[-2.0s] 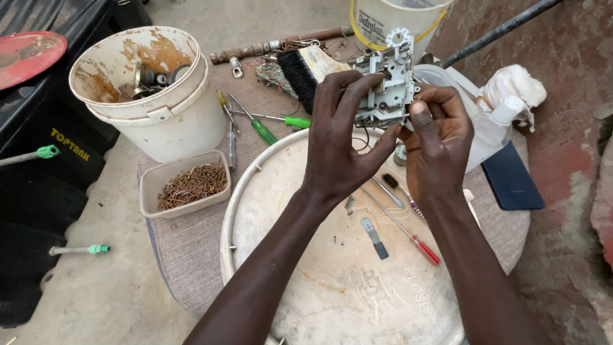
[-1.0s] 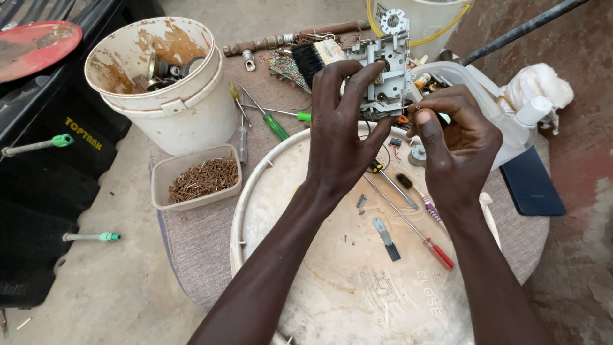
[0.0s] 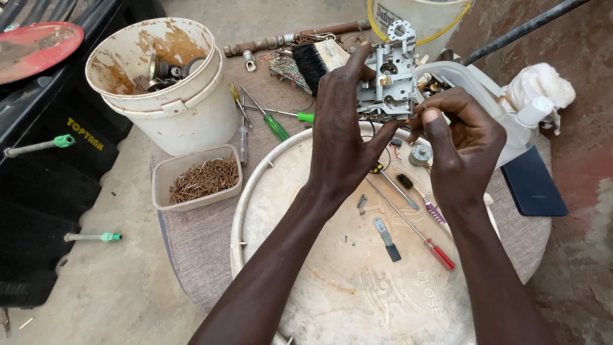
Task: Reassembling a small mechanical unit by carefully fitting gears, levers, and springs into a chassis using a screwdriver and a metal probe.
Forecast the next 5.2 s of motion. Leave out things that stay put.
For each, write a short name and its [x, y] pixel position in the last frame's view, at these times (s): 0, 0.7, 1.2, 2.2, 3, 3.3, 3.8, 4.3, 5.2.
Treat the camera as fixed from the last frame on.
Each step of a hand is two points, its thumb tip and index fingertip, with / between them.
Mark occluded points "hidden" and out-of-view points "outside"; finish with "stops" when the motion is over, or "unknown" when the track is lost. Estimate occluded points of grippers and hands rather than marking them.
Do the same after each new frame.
grey metal cassette mechanism: [387, 79] [399, 86] [413, 91] [409, 100] [408, 104] [407, 105] [398, 108] [348, 97] [334, 105]
left hand: [400, 118]/[364, 48] [413, 122]/[373, 48] [428, 128]/[387, 41] [392, 107]/[377, 65] [389, 111]/[379, 78] [394, 115]/[383, 75] [414, 112]/[379, 83] [358, 88]/[357, 83] [312, 77]/[347, 75]
right hand: [428, 108]/[417, 115] [452, 107]/[440, 109] [449, 100]/[450, 92] [442, 99]/[441, 98] [451, 97]/[447, 96] [448, 98]/[447, 96] [429, 103]/[430, 104] [407, 112]/[415, 110] [369, 182]/[362, 188]

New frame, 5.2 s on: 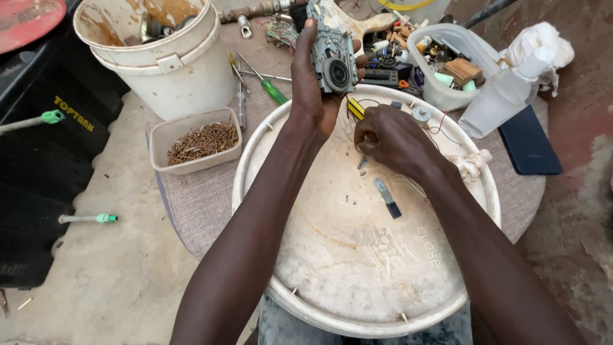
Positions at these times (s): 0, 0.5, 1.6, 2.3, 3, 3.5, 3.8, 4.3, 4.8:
grey metal cassette mechanism: [333, 59] [341, 50] [345, 61] [325, 113] [333, 118] [334, 119] [334, 119] [334, 118] [339, 123]
small grey metal part: [362, 163] [362, 163] [362, 163] [354, 156] hidden hidden hidden hidden [384, 110]
left hand: [312, 26]/[346, 30] [308, 17]/[365, 17] [314, 27]/[374, 30] [297, 91]/[347, 84] [306, 85]/[339, 83] [302, 85]/[360, 89] [302, 85]/[358, 89] [304, 84]/[361, 91] [312, 86]/[362, 101]
right hand: [368, 144]/[360, 150] [371, 141]/[373, 148] [366, 158]/[359, 158] [365, 155]/[354, 156] [374, 128]/[372, 124] [380, 114]/[376, 115] [386, 111]/[378, 111] [407, 103]/[398, 92] [375, 115]/[369, 104]

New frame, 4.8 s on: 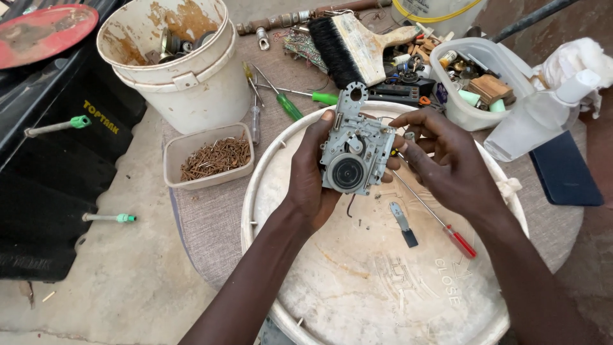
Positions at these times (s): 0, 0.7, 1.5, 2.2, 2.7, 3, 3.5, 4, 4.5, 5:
grey metal cassette mechanism: [357, 150] [363, 157] [368, 160] [365, 157] [326, 133] [314, 133] [336, 102] [340, 108] [342, 106] [335, 99]
flat metal lever with black tip: [403, 224] [403, 224] [403, 224] [403, 224] [403, 224] [403, 224] [403, 224] [403, 224] [403, 224] [411, 214]
small grey metal part: [406, 136] [411, 131] [416, 124] [416, 123] [418, 125] [396, 151] [385, 161] [387, 167] [386, 173] [386, 173]
left hand: [329, 113]/[383, 127] [338, 118]/[393, 130] [345, 123]/[396, 131] [341, 121]/[392, 128] [297, 104]/[343, 99] [287, 106]/[327, 103] [315, 72]/[354, 76] [321, 77]/[359, 83] [320, 77]/[359, 77] [302, 73]/[359, 71]
right hand: [396, 142]/[390, 128] [409, 133]/[409, 118] [417, 126]/[428, 121] [413, 130]/[421, 109] [415, 129]/[417, 117] [402, 155]/[391, 145] [393, 168]/[381, 161] [386, 173]/[381, 168] [410, 191]/[405, 191] [414, 232]/[423, 228]

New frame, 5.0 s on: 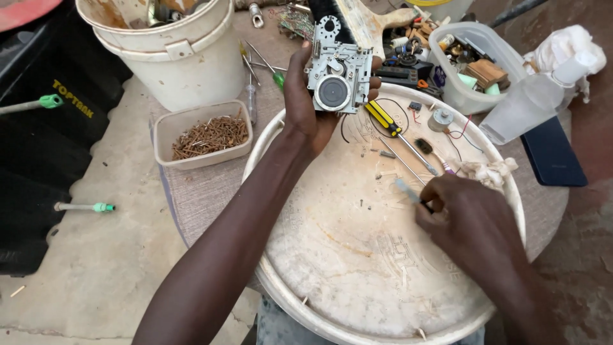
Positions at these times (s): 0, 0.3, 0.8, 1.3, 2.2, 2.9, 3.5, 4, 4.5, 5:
grey metal cassette mechanism: [340, 75] [341, 72] [347, 77] [352, 78] [318, 69] [301, 58] [299, 62] [300, 64] [322, 60] [327, 54]
flat metal lever with black tip: [412, 195] [423, 91] [403, 44] [406, 38] [393, 35] [364, 66] [351, 86] [357, 84] [368, 75] [369, 73]
left hand: [308, 45]/[365, 47] [305, 44]/[361, 39] [329, 58]/[370, 48] [332, 53]/[370, 46] [306, 45]/[325, 41] [287, 41]/[322, 31] [284, 37]/[319, 32] [285, 41]/[313, 39] [274, 46]/[306, 26] [316, 45]/[300, 16]
right hand: [415, 211]/[424, 207] [433, 114]/[447, 110] [411, 54]/[418, 46] [413, 39]/[421, 30] [408, 47]/[412, 51] [371, 82]/[383, 74] [353, 102]/[370, 90] [358, 95]/[374, 86] [366, 86]/[384, 80] [368, 85]/[384, 80]

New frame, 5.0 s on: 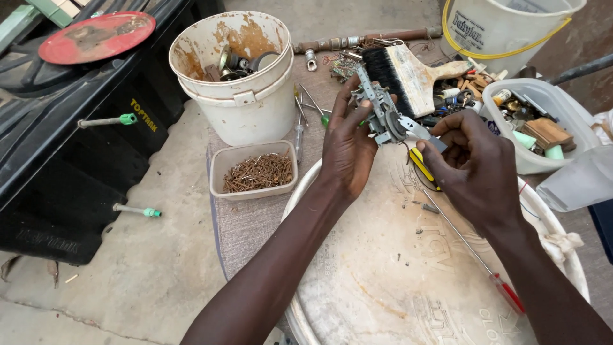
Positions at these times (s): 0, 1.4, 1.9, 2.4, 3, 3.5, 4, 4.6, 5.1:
grey metal cassette mechanism: [380, 109] [376, 113] [380, 115] [377, 110] [374, 107] [407, 113] [436, 137] [437, 132] [435, 130]
flat metal lever with black tip: [422, 133] [422, 136] [414, 140] [417, 135] [420, 133] [471, 113] [507, 106] [496, 110] [483, 115]
left hand: [371, 103]/[357, 73] [359, 95]/[373, 100] [363, 95]/[375, 103] [369, 97]/[365, 99] [369, 96]/[355, 89] [416, 116]/[401, 81] [438, 136]/[434, 108] [456, 154]/[435, 90] [456, 154]/[424, 78]
right hand: [419, 143]/[438, 141] [422, 146]/[441, 138] [409, 154]/[430, 142] [417, 145]/[439, 140] [429, 142]/[444, 138] [486, 113]/[498, 106] [525, 98]/[493, 104] [476, 114]/[480, 113] [461, 122]/[467, 122]

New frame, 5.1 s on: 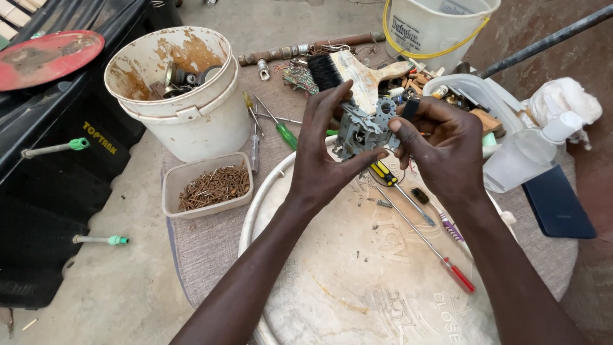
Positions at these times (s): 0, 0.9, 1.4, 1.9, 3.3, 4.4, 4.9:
grey metal cassette mechanism: [367, 130] [372, 145] [382, 151] [385, 152] [337, 107] [330, 104] [329, 104]
flat metal lever with black tip: [407, 112] [413, 111] [412, 120] [416, 109] [382, 119] [358, 129] [354, 129]
left hand: [386, 151]/[348, 83] [333, 114]/[376, 107] [357, 156]/[395, 116] [366, 158]/[403, 122] [337, 115]/[333, 96] [333, 115]/[318, 83] [331, 115]/[315, 81]
right hand: [390, 121]/[395, 120] [405, 114]/[396, 106] [405, 121]/[391, 111] [399, 113]/[398, 94] [385, 127]/[408, 126] [356, 151]/[369, 140] [359, 154]/[370, 144]

